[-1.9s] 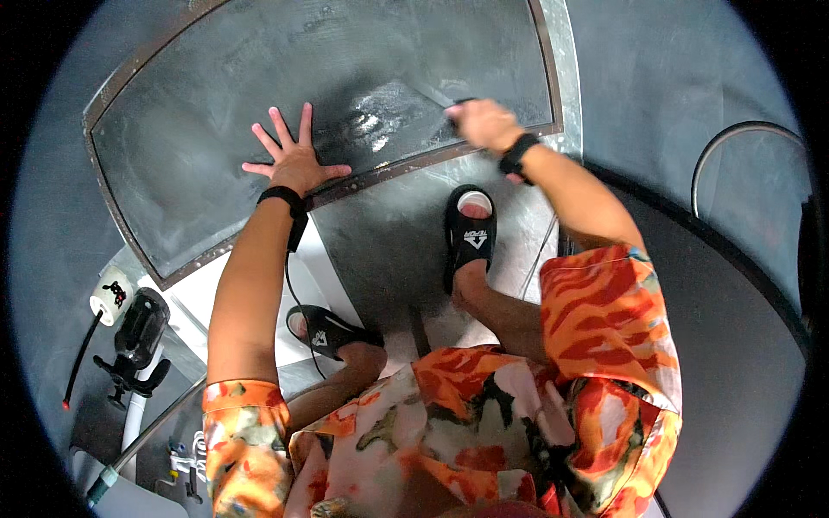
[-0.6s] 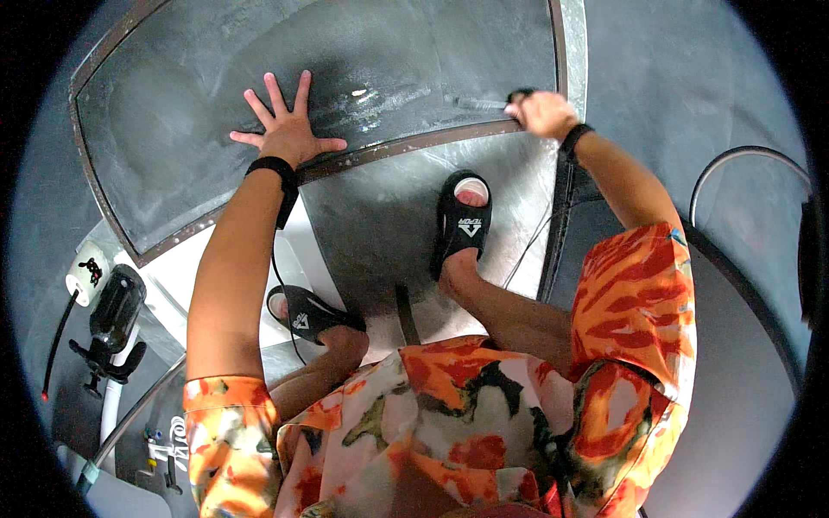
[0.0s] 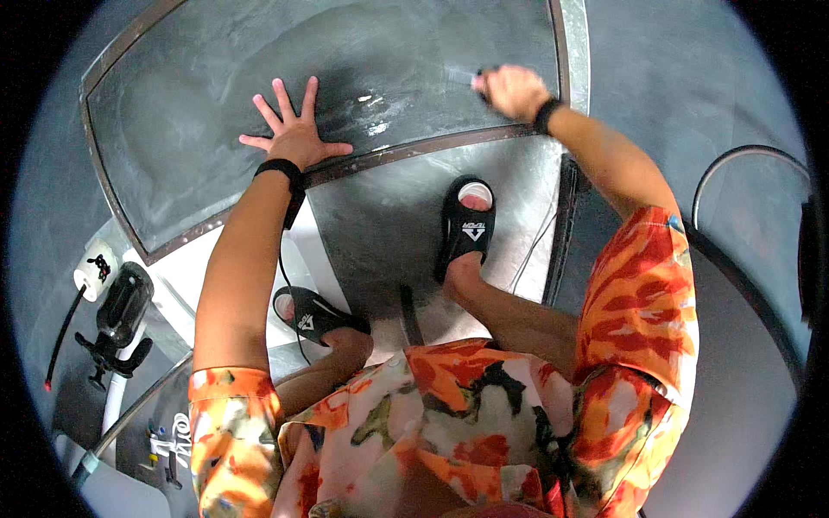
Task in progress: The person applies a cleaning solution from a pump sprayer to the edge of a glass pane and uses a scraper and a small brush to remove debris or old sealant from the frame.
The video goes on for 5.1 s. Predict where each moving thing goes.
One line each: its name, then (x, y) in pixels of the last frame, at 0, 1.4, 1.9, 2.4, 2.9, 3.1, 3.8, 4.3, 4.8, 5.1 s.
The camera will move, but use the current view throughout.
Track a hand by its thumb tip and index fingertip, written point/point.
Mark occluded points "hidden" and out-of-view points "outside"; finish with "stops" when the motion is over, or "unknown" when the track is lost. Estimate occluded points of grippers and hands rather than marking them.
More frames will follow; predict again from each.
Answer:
narrow black cleaning brush: (469, 80) outside (532, 49) (546, 81) (557, 108) (567, 128) (466, 125) (501, 118) (275, 173) (194, 211)
right hand: (476, 85)/(494, 86) outside/(505, 6) (532, 63)/(533, 72) (535, 10)/(541, 10) (553, 142)/(558, 140) (577, 161)/(580, 161) (488, 123)/(500, 120) (522, 118)/(532, 112) (285, 168)/(306, 157) (205, 205)/(214, 193)

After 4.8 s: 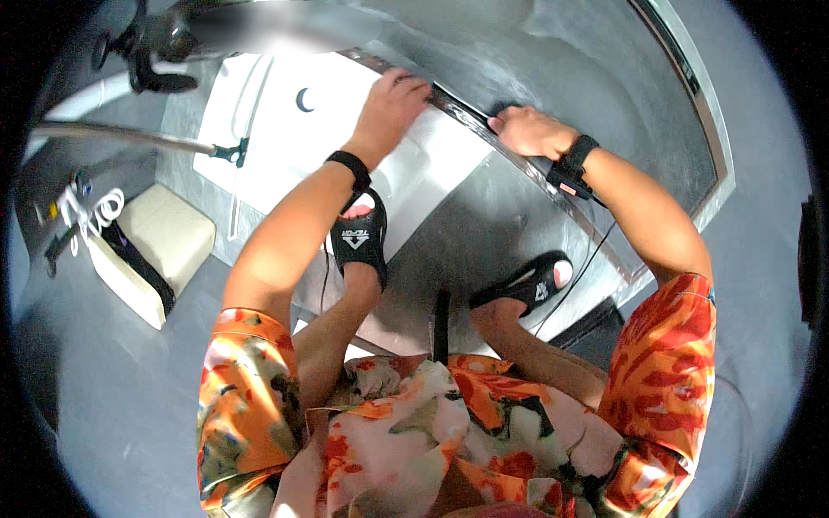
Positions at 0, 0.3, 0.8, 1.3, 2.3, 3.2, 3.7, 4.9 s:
narrow black cleaning brush: (474, 111) (372, 47) outside outside outside outside outside outside
left hand: (420, 106)/(427, 91) (432, 112)/(434, 97) (432, 128)/(438, 95) (376, 108)/(381, 64) (328, 102)/(331, 55) (346, 109)/(340, 58) (347, 105)/(342, 57) (389, 86)/(373, 46)
right hand: (494, 121)/(503, 130) (394, 56)/(403, 57) outside outside outside outside (340, 27)/(325, 3) outside

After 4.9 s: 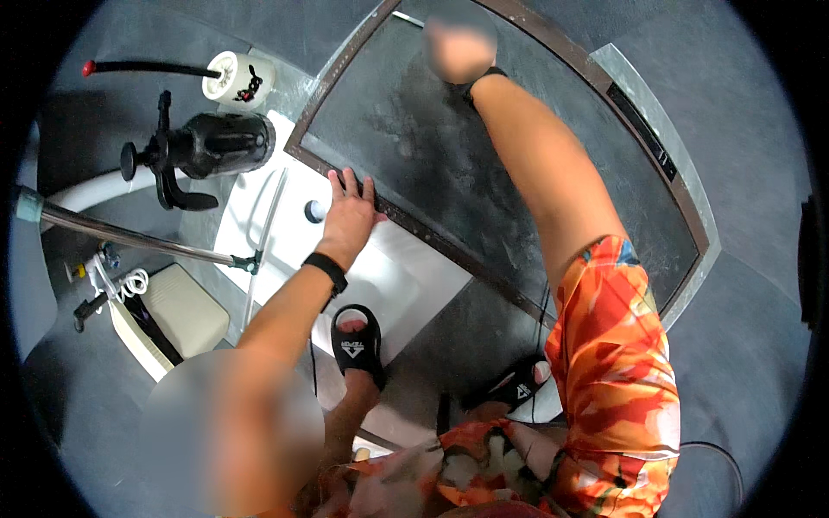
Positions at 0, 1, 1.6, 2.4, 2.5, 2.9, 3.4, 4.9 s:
narrow black cleaning brush: (414, 22) (576, 89) (654, 185) (487, 93) (531, 105) (583, 116) (361, 133) (561, 273)
left hand: (382, 217)/(367, 178) (389, 224)/(390, 171) (378, 221)/(382, 167) (383, 217)/(388, 165) (380, 214)/(385, 164) (390, 220)/(394, 168) (393, 223)/(397, 172) (394, 224)/(386, 181)
right hand: (432, 32)/(442, 40) (599, 128)/(587, 96) (660, 221)/(659, 193) (500, 112)/(496, 121) (548, 135)/(537, 121) (585, 141)/(583, 134) (386, 145)/(379, 136) (582, 293)/(576, 274)

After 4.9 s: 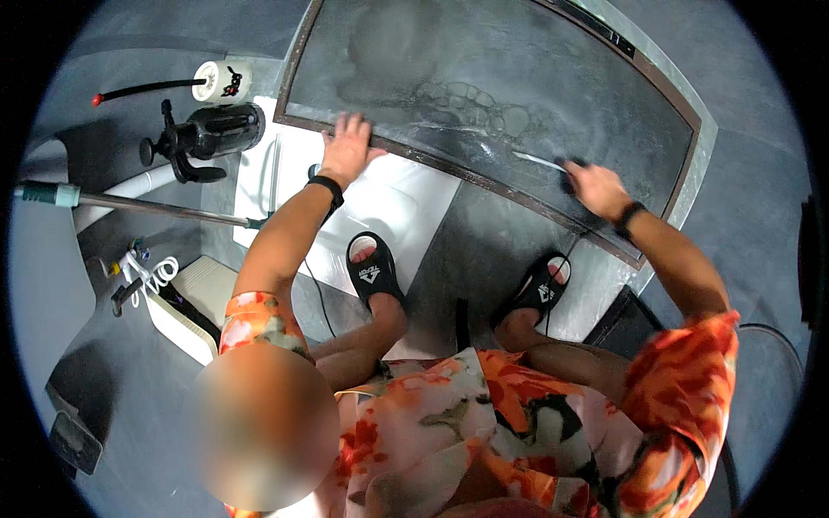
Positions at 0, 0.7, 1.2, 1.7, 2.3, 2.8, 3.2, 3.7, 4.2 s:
narrow black cleaning brush: (549, 164) (562, 229) (757, 150) (772, 149) (751, 250) (715, 323) (648, 192) hidden hidden
large brown-framed window pane: (495, 91) (493, 89) (616, 40) (677, 66) outside outside outside outside outside
left hand: (383, 154)/(367, 120) (365, 151)/(366, 134) (267, 17)/outside (252, 153)/(244, 127) unknown
right hand: (575, 180)/(565, 164) (583, 237)/(593, 221) (738, 152)/(753, 129) (759, 151)/(770, 127) unknown

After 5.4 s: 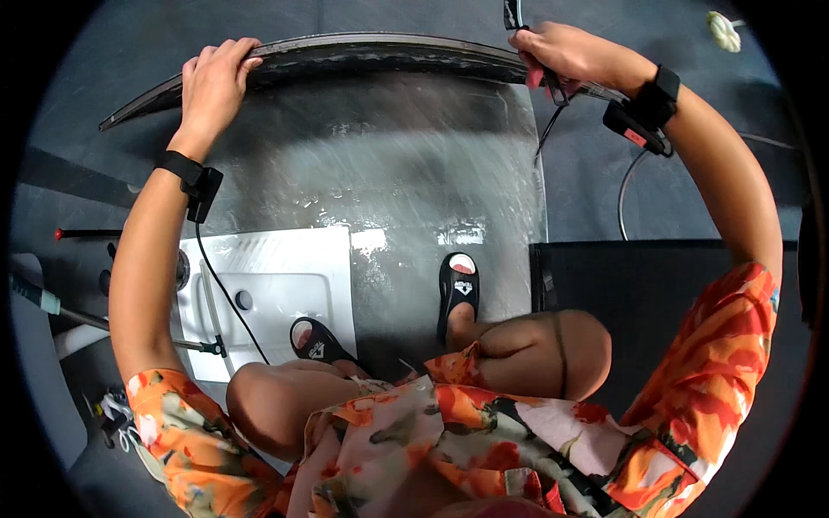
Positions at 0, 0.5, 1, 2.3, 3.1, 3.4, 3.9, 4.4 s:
narrow black cleaning brush: (516, 21) (545, 41) (568, 59) (496, 58) (495, 62) (468, 57) (439, 45) (413, 61)
large brown-framed window pane: (376, 54) (374, 95) (355, 142) (360, 146) (361, 156) (344, 147) (334, 142) (340, 156)
left hand: (255, 57)/(253, 44) (218, 32)/(218, 22) (155, 56)/(160, 49) unknown
right hand: (514, 38)/(531, 62) (510, 28)/(511, 9) (555, 36)/(544, 15) (510, 53)/(491, 31) (510, 47)/(487, 22) (483, 48)/(473, 28) (448, 43)/(446, 35) (421, 61)/(424, 54)

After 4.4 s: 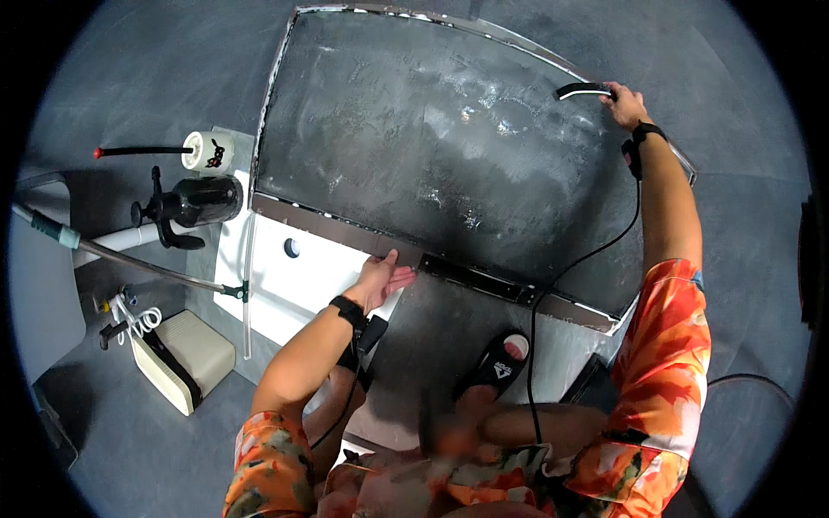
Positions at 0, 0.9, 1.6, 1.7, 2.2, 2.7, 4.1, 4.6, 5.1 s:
narrow black cleaning brush: (592, 89) (563, 111) (501, 219) (529, 225) (541, 268) (527, 264) (526, 267) (532, 270) (538, 264)
black pump sprayer: (194, 203) (194, 203) (199, 212) (199, 208) (275, 272) (255, 273) (248, 238) (256, 190) (297, 182)
left hand: (393, 248)/(394, 259) (315, 223)/(320, 240) (159, 197)/(177, 196) (152, 182)/(172, 182) (236, 218)/(250, 238) (215, 235)/(230, 248) (208, 180)/(224, 201) (218, 122)/(232, 140) (262, 101)/(273, 128)
right hand: (601, 96)/(607, 89) (572, 119)/(576, 112) (489, 238)/(482, 230) (517, 248)/(507, 240) (524, 287)/(510, 282) (514, 284)/(501, 280) (515, 286)/(500, 284) (522, 287)/(506, 284) (527, 283)/(511, 281)

